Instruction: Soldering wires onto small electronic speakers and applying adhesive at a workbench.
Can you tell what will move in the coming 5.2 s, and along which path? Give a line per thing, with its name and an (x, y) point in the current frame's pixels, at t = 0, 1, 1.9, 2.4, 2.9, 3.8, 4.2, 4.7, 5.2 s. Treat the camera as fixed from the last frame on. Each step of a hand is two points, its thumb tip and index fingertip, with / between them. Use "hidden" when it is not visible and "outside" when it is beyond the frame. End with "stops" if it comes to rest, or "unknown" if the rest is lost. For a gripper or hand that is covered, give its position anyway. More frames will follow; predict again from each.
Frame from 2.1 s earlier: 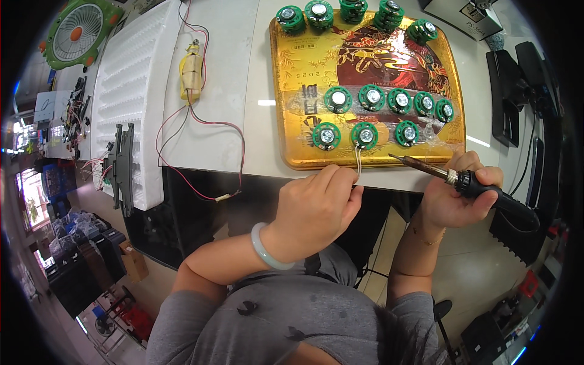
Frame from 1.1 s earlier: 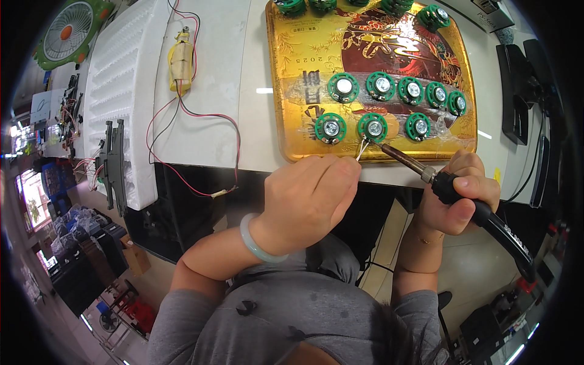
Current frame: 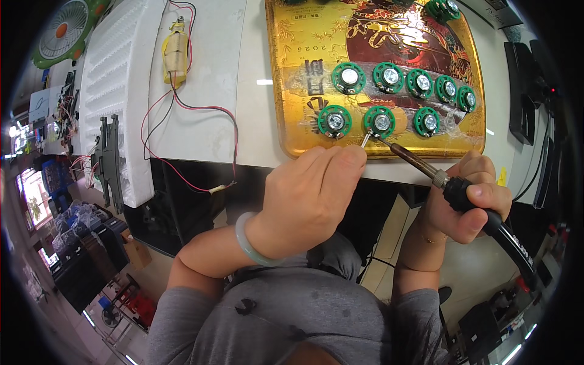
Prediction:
black-handled soldering iron: (458, 193) (451, 188) (449, 187) (468, 140) (408, 107) (502, 42) (527, 98) (446, 217) (442, 226)
gray plastic part with circuit board and white wires: (365, 142) (363, 145) (361, 145) (288, 186) (270, 172) (266, 172) (261, 174) (365, 218) (352, 233)
small round green speaker: (380, 121) (380, 121) (380, 121) (380, 121) (378, 122) (475, 41) (461, 21) stops
left hand: (348, 167)/(353, 160) (350, 170)/(352, 155) (354, 171)/(354, 158) (286, 194)/(281, 193) (259, 158)/(256, 165) (254, 162)/(249, 168) (248, 163)/(236, 168) (356, 229)/(348, 222) (346, 243)/(340, 216)
right hand: (477, 237)/(476, 186) (469, 228)/(466, 182) (467, 228)/(465, 183) (448, 166)/(464, 155) (402, 139)/(397, 131) (483, 56)/(488, 39) (493, 99)/(514, 107) (369, 229)/(420, 241) (356, 242)/(418, 249)

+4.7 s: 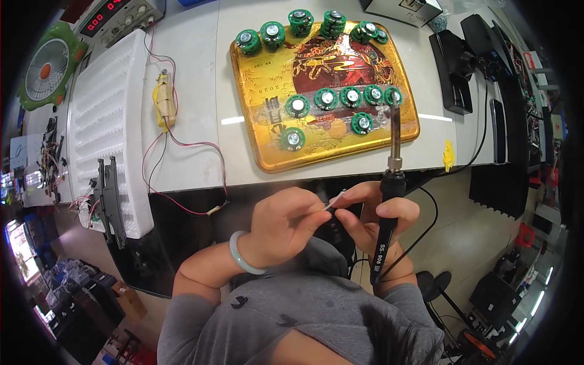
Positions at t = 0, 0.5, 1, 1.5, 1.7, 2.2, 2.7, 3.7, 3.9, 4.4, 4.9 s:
black-handled soldering iron: (393, 187) (391, 193) (388, 196) (391, 191) (417, 163) (388, 126) (364, 130) (362, 130) (362, 130) (361, 129) (382, 132)
gray plastic part with circuit board and white wires: (331, 204) (324, 220) (315, 227) (317, 212) (289, 165) (262, 136) (269, 135) (289, 120) stops
left hand: (326, 215)/(319, 213) (323, 231)/(313, 210) (323, 233)/(318, 223) (309, 217)/(306, 212) (277, 172)/(275, 168) (272, 131)/(268, 128) (275, 132)/(273, 127) stops
right hand: (337, 214)/(376, 208) (329, 226)/(376, 213) (327, 231)/(369, 218) (341, 225)/(384, 213) (411, 214)/(423, 170) (417, 148)/(400, 107) (391, 153)/(377, 123) (389, 155)/(377, 119) (390, 162)/(379, 120) (390, 169)/(378, 121) (426, 173)/(394, 122)

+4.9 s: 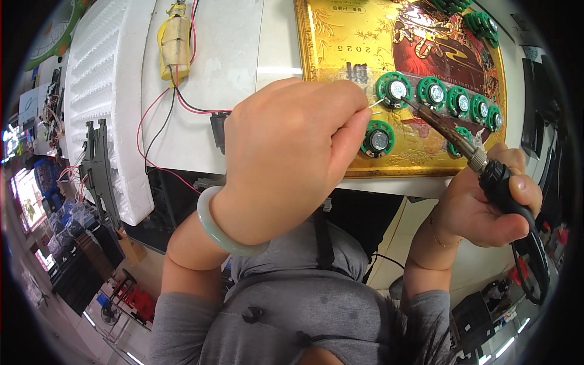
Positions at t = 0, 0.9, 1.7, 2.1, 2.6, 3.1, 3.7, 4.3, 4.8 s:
black-handled soldering iron: (495, 181) (531, 197) (501, 180) (496, 174) (497, 176) (502, 178) (501, 176) (499, 174) (515, 183)
gray plastic part with circuit board and white wires: (372, 106) (371, 106) (377, 122) stops
left hand: (345, 115)/(346, 110) (345, 123)/(347, 114) (367, 128)/(364, 124) (365, 128)/(368, 124) (364, 128)/(368, 124) (365, 127)/(369, 123) (363, 125)/(363, 121) unknown
right hand: (518, 260)/(512, 177) (529, 221)/(512, 165) (507, 225)/(492, 164) (509, 220)/(489, 157) (509, 222)/(490, 157) (511, 229)/(495, 161) (514, 220)/(493, 160) (514, 222)/(492, 160) (520, 231)/(502, 171)

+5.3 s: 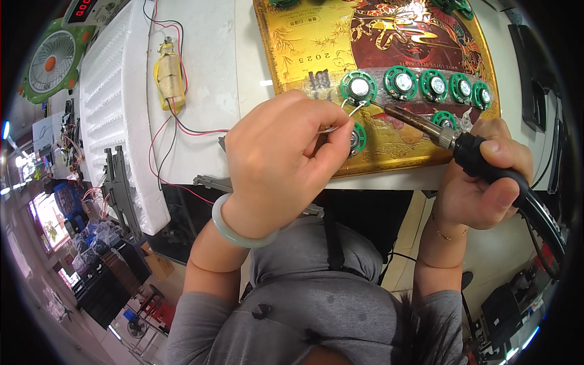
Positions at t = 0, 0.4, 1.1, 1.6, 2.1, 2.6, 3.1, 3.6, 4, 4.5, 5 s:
black-handled soldering iron: (471, 153) (502, 163) hidden hidden hidden hidden hidden hidden hidden hidden hidden
yellow taped power probe with wires: (169, 77) (169, 77) (169, 77) (169, 77) (169, 77) (187, 67) (301, 333) (381, 258) (361, 258) (365, 245) (366, 257)
gray plastic part with circuit board and white wires: (339, 124) (318, 116) (311, 115) (280, 127) (327, 174) (318, 194) (335, 172) (328, 181) (332, 187) (324, 176) (319, 177)
left hand: (337, 123)/(334, 121) (322, 115)/(318, 113) (319, 117)/(316, 104) (189, 98)/(218, 56) (211, 211)/(197, 211) (242, 217)/(228, 218) (338, 213)/(333, 203) (339, 237)/(334, 218) (339, 240)/(338, 222) (339, 218)/(352, 202) (330, 226)/(344, 209)
right hand: (513, 200)/(480, 141) (521, 214)/(501, 166) unknown

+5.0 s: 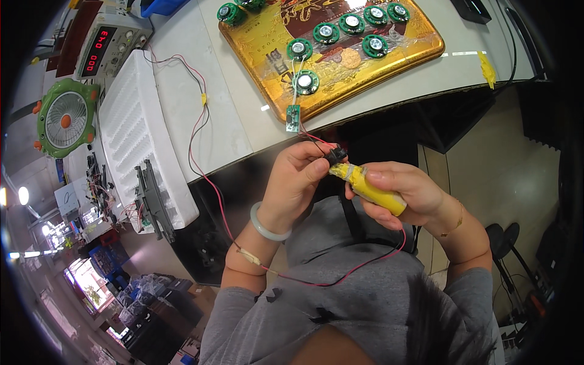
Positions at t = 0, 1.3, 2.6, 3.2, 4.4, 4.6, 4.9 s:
yellow taped power probe with wires: (370, 189) hidden (354, 184) (359, 182) (338, 176) (337, 174) (338, 163)
gray plastic part with circuit board and white wires: (293, 120) (293, 114) (291, 114) (295, 126) (285, 109) (277, 107) (268, 107)
left hand: (323, 165)/(332, 150) (302, 134)/(297, 123) (303, 139)/(296, 122) (307, 155)/(298, 137) (290, 131)/(280, 118) (286, 128)/(272, 118) (279, 130)/(262, 117)

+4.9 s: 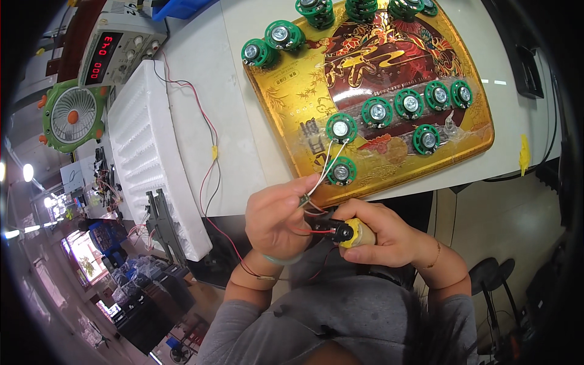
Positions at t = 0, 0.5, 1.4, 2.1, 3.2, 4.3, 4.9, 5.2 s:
yellow taped power probe with wires: (359, 234) (359, 234) hidden (359, 233) (315, 200) (310, 196) (116, 135) (198, 71)
gray plastic part with circuit board and white wires: (304, 201) (299, 212) (299, 221) (290, 199) (296, 183) (286, 186) (206, 224) (253, 253)
left hand: (310, 216)/(293, 196) (308, 222)/(285, 215) (312, 223)/(284, 238) (298, 208)/(281, 203) (281, 184)/(297, 162) (291, 207)/(297, 156) (174, 247)/(196, 207) (246, 272)/(244, 235)

